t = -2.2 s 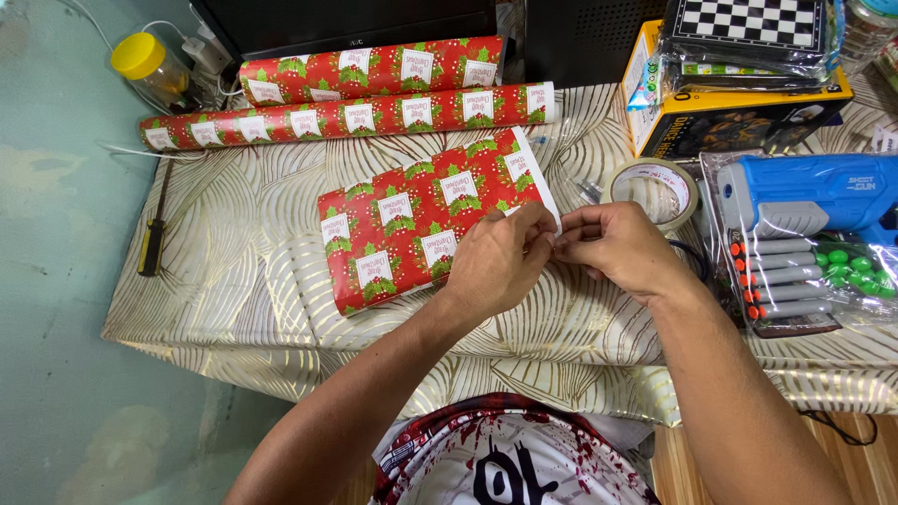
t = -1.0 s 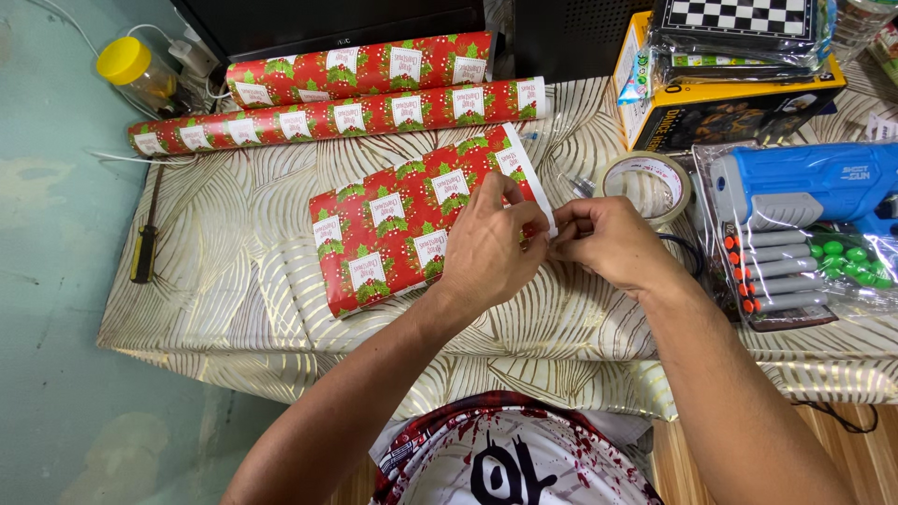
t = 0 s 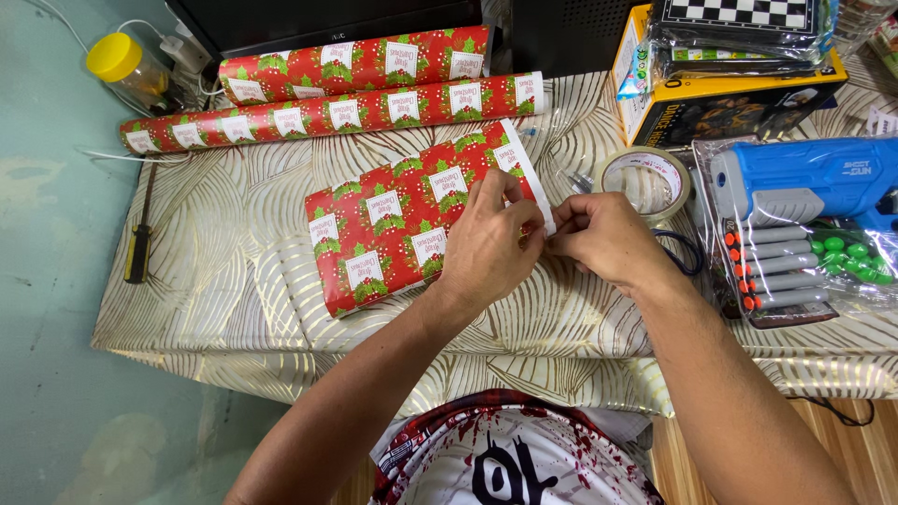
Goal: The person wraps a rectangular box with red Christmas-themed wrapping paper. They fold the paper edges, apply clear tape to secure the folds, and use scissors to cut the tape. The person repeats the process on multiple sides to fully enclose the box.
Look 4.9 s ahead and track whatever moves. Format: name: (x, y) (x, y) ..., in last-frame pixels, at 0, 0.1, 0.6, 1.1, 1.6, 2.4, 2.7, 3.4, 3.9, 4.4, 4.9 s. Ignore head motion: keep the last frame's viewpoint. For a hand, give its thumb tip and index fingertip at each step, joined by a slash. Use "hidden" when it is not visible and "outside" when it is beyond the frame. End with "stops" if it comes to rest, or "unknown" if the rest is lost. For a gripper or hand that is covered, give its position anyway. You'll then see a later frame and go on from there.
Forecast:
left hand: (535, 234)/(534, 218) (535, 234)/(534, 216) (536, 233)/(532, 220) (535, 232)/(534, 217) (534, 226)/(533, 212) (534, 225)/(535, 212) (538, 224)/(536, 211) (536, 222)/(532, 211) (534, 220)/(531, 212) (536, 216)/(525, 182) (522, 201)/(520, 180)
right hand: (550, 245)/(551, 237) (550, 246)/(551, 236) (549, 239)/(550, 238) (545, 242)/(551, 239) (548, 244)/(550, 242) (539, 245)/(560, 241) (545, 242)/(552, 244) (555, 230)/(551, 243) (551, 228)/(550, 246) (549, 235)/(552, 248) (538, 224)/(545, 237)

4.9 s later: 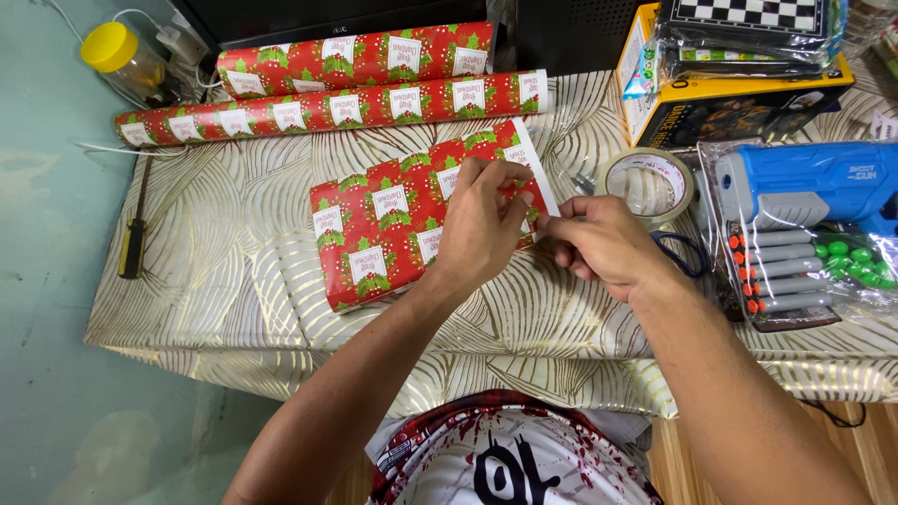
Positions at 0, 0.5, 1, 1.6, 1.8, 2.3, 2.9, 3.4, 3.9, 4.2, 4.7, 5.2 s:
left hand: (525, 197)/(523, 176) (348, 249)/(329, 226) (359, 327)/(316, 265) (352, 319)/(322, 275) (357, 322)/(330, 285) (362, 325)/(340, 295) (353, 320)/(336, 296) (366, 334)/(339, 295) (359, 328)/(343, 305) (358, 333)/(337, 308) (354, 332)/(340, 310) (374, 334)/(352, 302)
right hand: (541, 221)/(547, 234) (553, 221)/(553, 234) (558, 224)/(553, 232) (560, 226)/(558, 233) (558, 227)/(551, 232) (559, 230)/(558, 232) (564, 231)/(562, 233) (566, 229)/(566, 233) (565, 227)/(563, 230) (567, 236)/(584, 198) (453, 287)/(451, 266) (469, 282)/(463, 259)

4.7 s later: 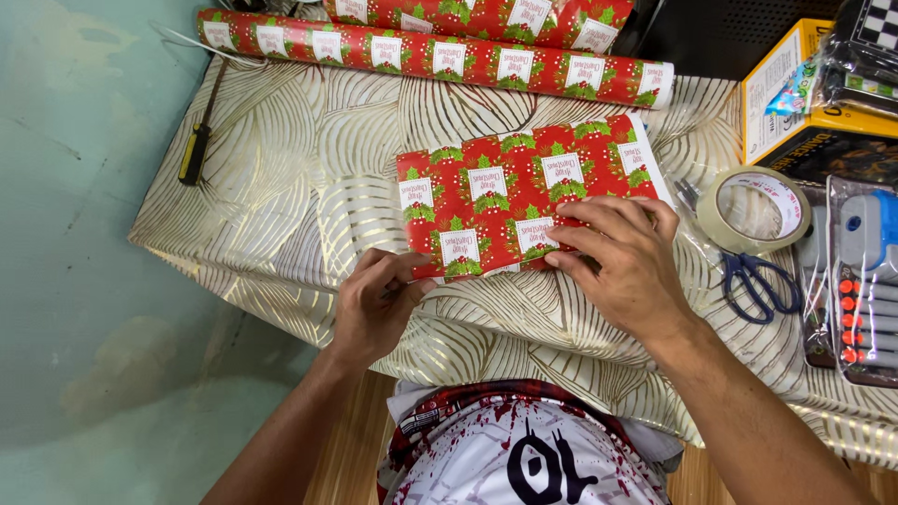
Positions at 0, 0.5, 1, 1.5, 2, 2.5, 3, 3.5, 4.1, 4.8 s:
box in red Christmas wrapping paper: (530, 196) (533, 195) (536, 197) (532, 195) (535, 194) (535, 194) (537, 194) (538, 183) stops
roll of clear tape: (755, 210) (755, 210) (755, 210) (755, 210) (755, 210) (755, 210) (755, 210) (753, 221) (646, 198) (546, 203)
left hand: (433, 284)/(426, 258) (450, 290)/(436, 253) (447, 289)/(431, 258) (440, 284)/(427, 255) (435, 283)/(424, 256) (435, 281)/(429, 259) (445, 284)/(435, 262) (436, 256)/(424, 234) (435, 252)/(420, 224) (548, 257)/(520, 200)
right hand: (549, 261)/(552, 239) (565, 260)/(563, 235) (680, 231)/(696, 172) (657, 233)/(668, 180) (662, 234)/(674, 180) (661, 231)/(669, 185) (597, 253)/(607, 215) (725, 255)/(745, 242) (673, 188)/(662, 177) (587, 190)/(568, 183)

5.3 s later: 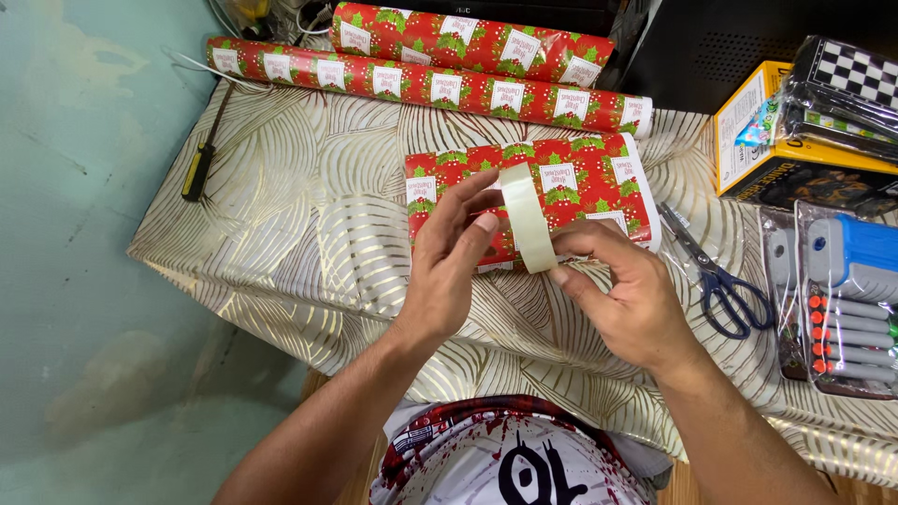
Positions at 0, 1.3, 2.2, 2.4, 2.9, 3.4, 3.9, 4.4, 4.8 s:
roll of clear tape: (526, 217) (539, 256) (560, 273) (554, 267) (541, 261) (532, 258) stops
left hand: (487, 223)/(490, 176) (495, 271)/(517, 218) (547, 303)/(551, 257) (560, 296)/(554, 249) (561, 286)/(554, 240) (555, 280)/(548, 234) (552, 276)/(540, 235) (546, 283)/(543, 243) (545, 281)/(543, 236)
right hand: (555, 272)/(553, 252) (587, 290)/(576, 273) (641, 275)/(607, 248) (612, 279)/(588, 241) (584, 260)/(578, 233) (573, 253)/(576, 232) (564, 241)/(571, 228) (578, 249)/(591, 251) (577, 252)/(567, 217)

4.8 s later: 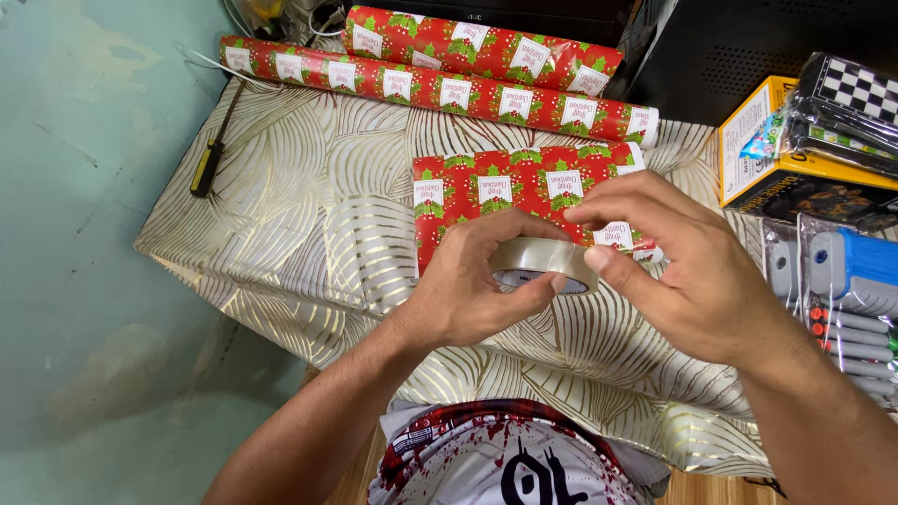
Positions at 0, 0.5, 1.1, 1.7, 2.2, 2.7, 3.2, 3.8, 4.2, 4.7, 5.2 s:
roll of clear tape: (543, 265) (571, 289) (607, 308) (604, 330) (590, 321) (585, 324) (577, 316) (586, 321) (588, 322) (593, 329) (602, 330)
blue-handled scissors: (760, 312) (760, 312) (760, 312) (760, 312) (717, 280) (719, 294) (754, 346) (726, 321) (732, 328) (713, 317) (718, 320)
left hand: (557, 285)/(555, 241) (581, 303)/(579, 239) (608, 289)/(605, 258) (605, 268)/(607, 268) (591, 262)/(594, 261) (585, 258)/(590, 263) (591, 249)/(598, 257) (608, 259)/(605, 262) (609, 255)/(612, 255) (618, 262)/(617, 263) (629, 263)/(626, 261)
right hand: (590, 257)/(581, 223) (595, 258)/(597, 249) (635, 263)/(640, 254) (691, 283)/(704, 250) (713, 317)/(742, 317) (715, 328)/(749, 344) (750, 385)/(764, 363) (750, 372)/(752, 340) (758, 380)/(760, 347) (744, 365)/(744, 341) (746, 368)/(749, 344)

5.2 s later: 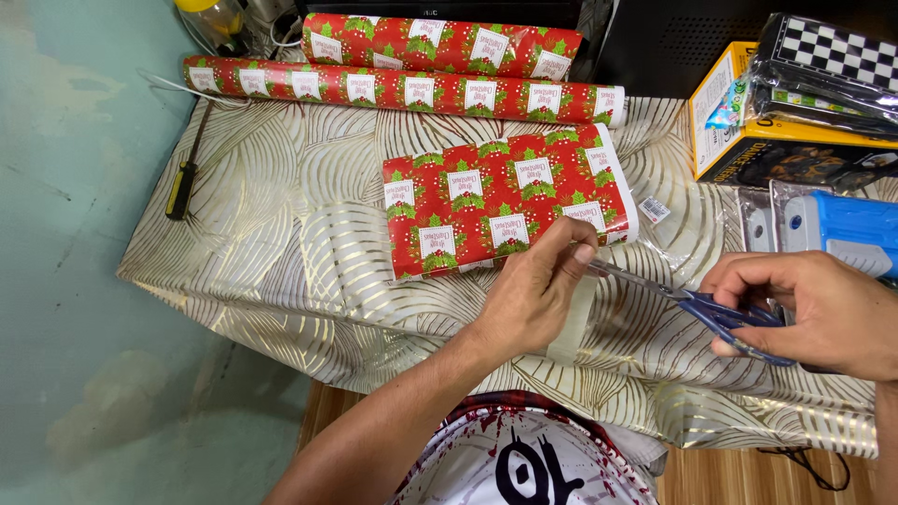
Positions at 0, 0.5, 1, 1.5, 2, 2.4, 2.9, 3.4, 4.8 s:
roll of clear tape: (572, 318) (578, 321) (579, 320) (581, 323) (595, 318) (627, 299) (725, 244) (715, 247) (706, 247)
blue-handled scissors: (688, 297) (676, 293) (704, 267) (674, 243) (682, 239) stops
left hand: (592, 248)/(592, 246) (599, 253)/(599, 249) (594, 248)/(598, 239) (587, 266)/(593, 239) (587, 258)/(571, 230) (585, 246)/(554, 232) (644, 319)/(645, 286) (646, 317)/(644, 266) (394, 264)/(365, 221)
right hand: (731, 343)/(732, 318) (715, 343)/(721, 316) (741, 305)/(747, 291) (687, 266)/(690, 249) (610, 292)/(610, 279) (644, 280)/(643, 263) (727, 219)/(715, 201) (720, 220)/(720, 196) (576, 248)/(592, 209)

